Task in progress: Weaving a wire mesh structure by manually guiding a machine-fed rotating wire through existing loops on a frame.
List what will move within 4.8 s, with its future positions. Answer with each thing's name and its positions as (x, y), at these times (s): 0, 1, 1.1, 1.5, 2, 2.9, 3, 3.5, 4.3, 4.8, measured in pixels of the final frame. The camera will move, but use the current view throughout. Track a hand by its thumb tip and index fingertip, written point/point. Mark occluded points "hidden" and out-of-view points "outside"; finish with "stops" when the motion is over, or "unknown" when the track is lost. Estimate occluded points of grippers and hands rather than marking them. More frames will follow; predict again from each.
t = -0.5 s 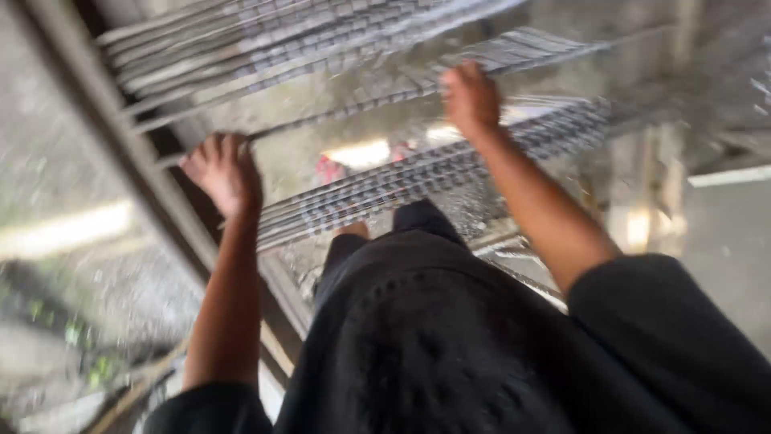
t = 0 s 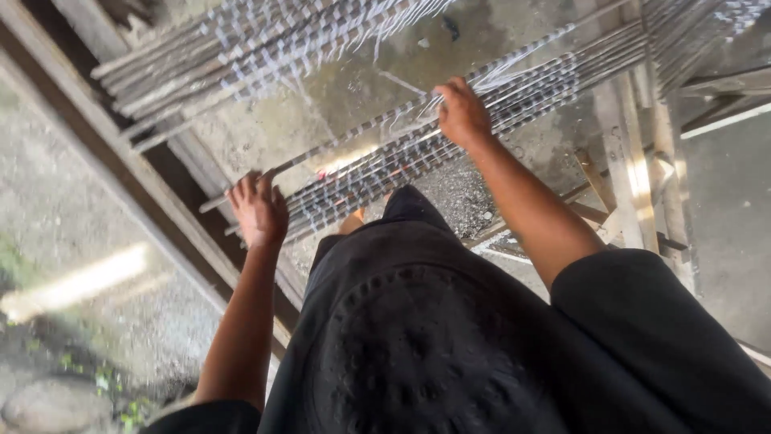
wooden rod with looped white strings: (416, 104) (395, 116) (395, 115) (388, 118) (399, 110) (373, 121) (363, 119) (343, 105) (342, 107) (353, 104)
left hand: (275, 190)/(275, 173) (297, 194)/(296, 161) (298, 197)/(299, 160) (275, 201)/(279, 166) (282, 220)/(270, 200) (259, 186)/(250, 178) (253, 180)/(245, 173) (241, 162)/(234, 151) stops
right hand: (443, 110)/(434, 92) (329, 179)/(311, 150) (327, 179)/(314, 146) (317, 182)/(299, 152) (458, 125)/(450, 97) (323, 179)/(325, 159) (307, 171)/(315, 151) (275, 149)/(278, 164) (258, 144)/(272, 165) (317, 127)/(310, 104)

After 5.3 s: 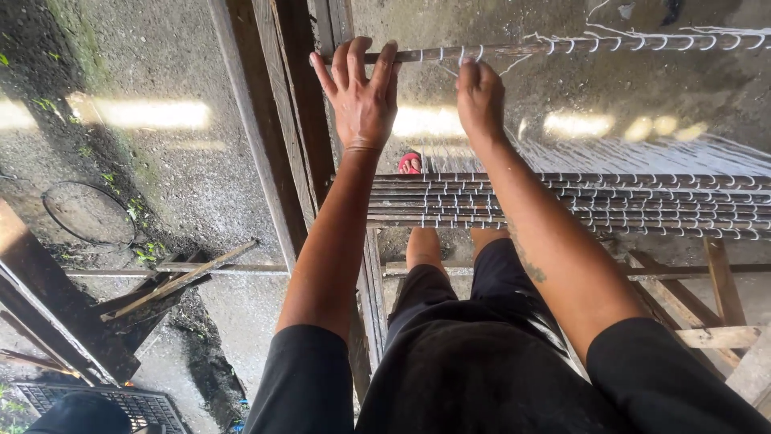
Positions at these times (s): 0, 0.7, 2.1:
wooden rod with looped white strings: (554, 47) (556, 50) (575, 47)
right hand: (469, 62)/(459, 84) (466, 61)/(465, 79) (508, 60)/(512, 94)

